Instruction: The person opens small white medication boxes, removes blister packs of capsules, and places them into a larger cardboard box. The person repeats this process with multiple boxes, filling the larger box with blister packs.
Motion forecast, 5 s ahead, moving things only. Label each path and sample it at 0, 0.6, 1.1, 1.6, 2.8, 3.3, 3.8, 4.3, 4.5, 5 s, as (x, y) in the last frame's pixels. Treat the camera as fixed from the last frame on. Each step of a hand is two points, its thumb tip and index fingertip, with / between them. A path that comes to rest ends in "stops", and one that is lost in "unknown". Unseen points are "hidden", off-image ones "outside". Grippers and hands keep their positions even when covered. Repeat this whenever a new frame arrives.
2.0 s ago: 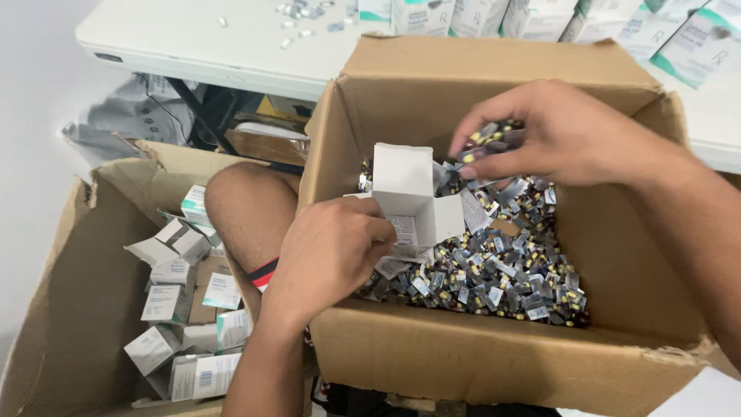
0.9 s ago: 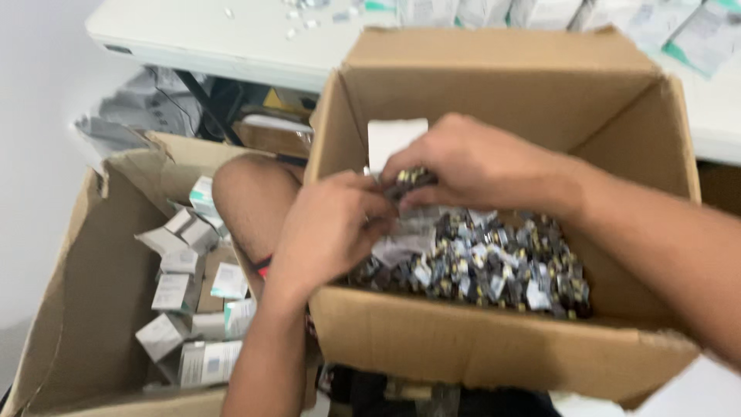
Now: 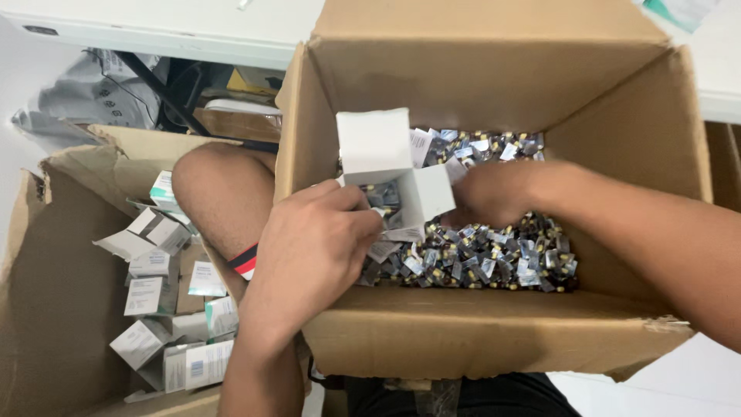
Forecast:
white and teal medication box: (382, 195) (382, 200) (402, 216) (391, 215) (387, 217) (389, 217) (385, 212) (379, 205) (377, 206) (372, 209)
handful of blister-packed capsules: hidden hidden (456, 116) (416, 179) (408, 210) (398, 217) (399, 217) (381, 207) (380, 207) hidden
left hand: (368, 237)/(361, 241) (365, 231)/(363, 229) (362, 248)/(367, 248) (375, 254)/(371, 252) (374, 250)/(368, 250) (376, 247)/(372, 242) (370, 240)/(368, 235) (358, 231)/(353, 234) stops
right hand: (442, 224)/(460, 218) (456, 253)/(430, 229) (425, 152)/(416, 96) (397, 211)/(373, 166) (398, 235)/(389, 208) (401, 230)/(382, 209) (406, 220)/(385, 202) (431, 141)/(439, 142) (443, 155)/(464, 154) (434, 285)/(432, 252)

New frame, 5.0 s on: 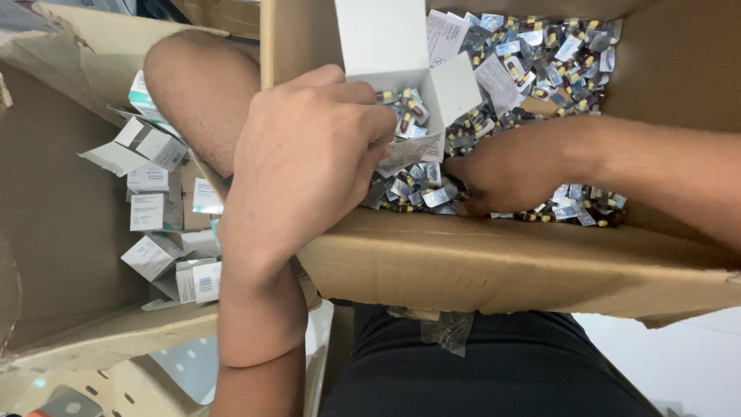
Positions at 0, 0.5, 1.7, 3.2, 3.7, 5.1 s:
white and teal medication box: (399, 110) (400, 110) (412, 119) (414, 111) (416, 117) (416, 118)
handful of blister-packed capsules: hidden (482, 138) (418, 117) hidden hidden hidden
handful of blister-packed capsules: hidden hidden hidden outside (424, 111) hidden
left hand: (376, 139)/(366, 145) (378, 140)/(369, 144) (380, 153)/(380, 152) (384, 142)/(374, 140) (388, 150)/(380, 145) (386, 151)/(381, 147)
right hand: (462, 213)/(460, 176) (496, 156)/(468, 125) (464, 71)/(422, 29) (508, 10)/(520, 8) (445, 81)/(425, 17) (423, 50)/outside

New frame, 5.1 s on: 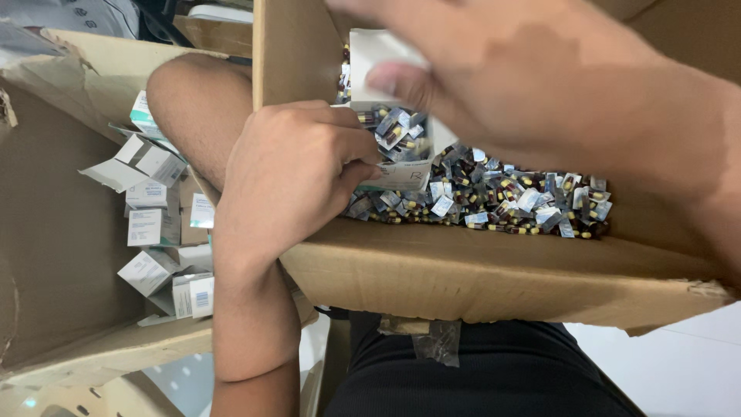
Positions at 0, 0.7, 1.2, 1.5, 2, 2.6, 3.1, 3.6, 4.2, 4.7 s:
handful of blister-packed capsules: hidden hidden hidden hidden (437, 212) (461, 18) (402, 138) hidden hidden hidden
left hand: (367, 170)/(362, 166) (367, 175)/(359, 177) (372, 178)/(358, 181) (373, 180)/(360, 181) (375, 181)/(360, 181) (364, 175)/(359, 175) (366, 178)/(361, 177) (370, 179)/(365, 175) (373, 183)/(366, 178) (373, 175)/(361, 175)
right hand: (389, 80)/(383, 26) (461, 214)/(453, 169) (458, 153)/(465, 130) (451, 149)/(451, 132) (462, 218)/(432, 204) (458, 50)/(433, 14) (432, 34)/outside (464, 15)/outside (446, 20)/outside (473, 172)/(470, 149)

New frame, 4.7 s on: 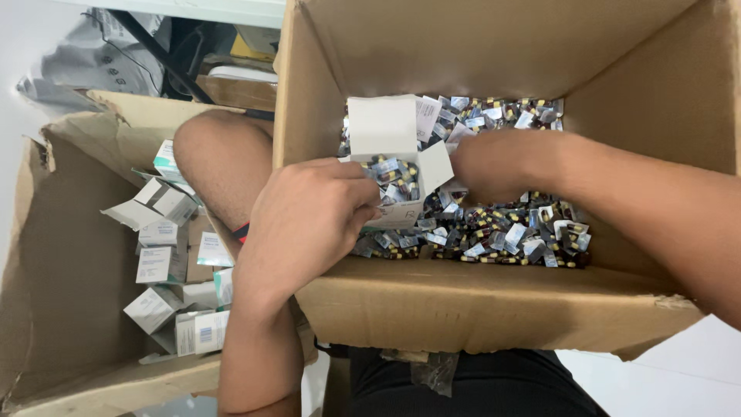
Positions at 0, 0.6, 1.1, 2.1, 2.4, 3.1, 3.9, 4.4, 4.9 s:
white and teal medication box: (387, 181) (389, 180) (390, 179) (394, 182) (383, 142) (383, 142) (379, 129) (404, 90) (381, 85)
handful of blister-packed capsules: hidden (440, 225) (462, 73) (396, 179) hidden hidden hidden hidden hidden
left hand: (369, 212)/(359, 211) (374, 210)/(364, 207) (372, 210)/(364, 206) (374, 211)/(370, 205) (371, 181)/(362, 170) (355, 182)/(361, 178) (352, 175)/(358, 160) (371, 172)/(336, 141) (369, 172)/(329, 80)
right hand: (461, 211)/(459, 190) (463, 240)/(449, 231) (444, 95)/(437, 78) (396, 167)/(381, 120) (436, 68)/(451, 63) (464, 218)/(448, 215) (457, 110)/(457, 71) (432, 140)/(420, 67) (412, 121)/(439, 42)

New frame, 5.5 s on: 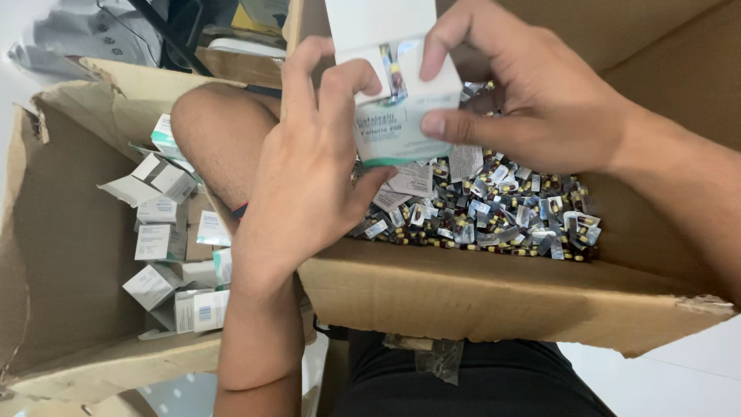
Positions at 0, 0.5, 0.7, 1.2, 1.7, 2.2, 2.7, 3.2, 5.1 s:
white and teal medication box: (399, 102) (404, 118) (405, 123) (414, 131) (413, 126) (411, 127) (411, 132) (415, 134) hidden
left hand: (382, 168)/(369, 76) (386, 186)/(384, 109) (387, 184)/(385, 108) (393, 185)/(373, 108) (391, 182)/(363, 93) (388, 182)/(362, 97) (390, 185)/(367, 106) (395, 197)/(381, 114) (262, 99)/(217, 45)
right hand: (427, 126)/(433, 70) (427, 128)/(449, 79) (428, 105)/(458, 58) (434, 111)/(442, 63) (431, 127)/(432, 77) (422, 146)/(430, 93) (411, 146)/(429, 120) (438, 165)/(440, 115) unknown

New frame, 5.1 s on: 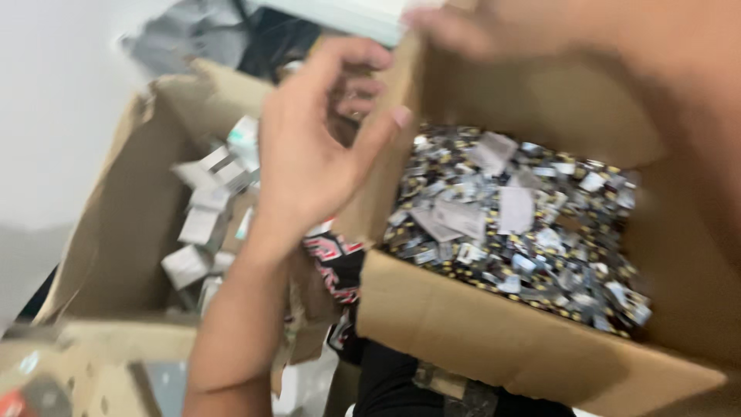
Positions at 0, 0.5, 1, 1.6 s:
white and teal medication box: (244, 139) (244, 139) (251, 143) (239, 101)
left hand: (398, 116)/(383, 72) (231, 210)/(226, 196) (272, 163)/(237, 129) (303, 157)/(192, 69)

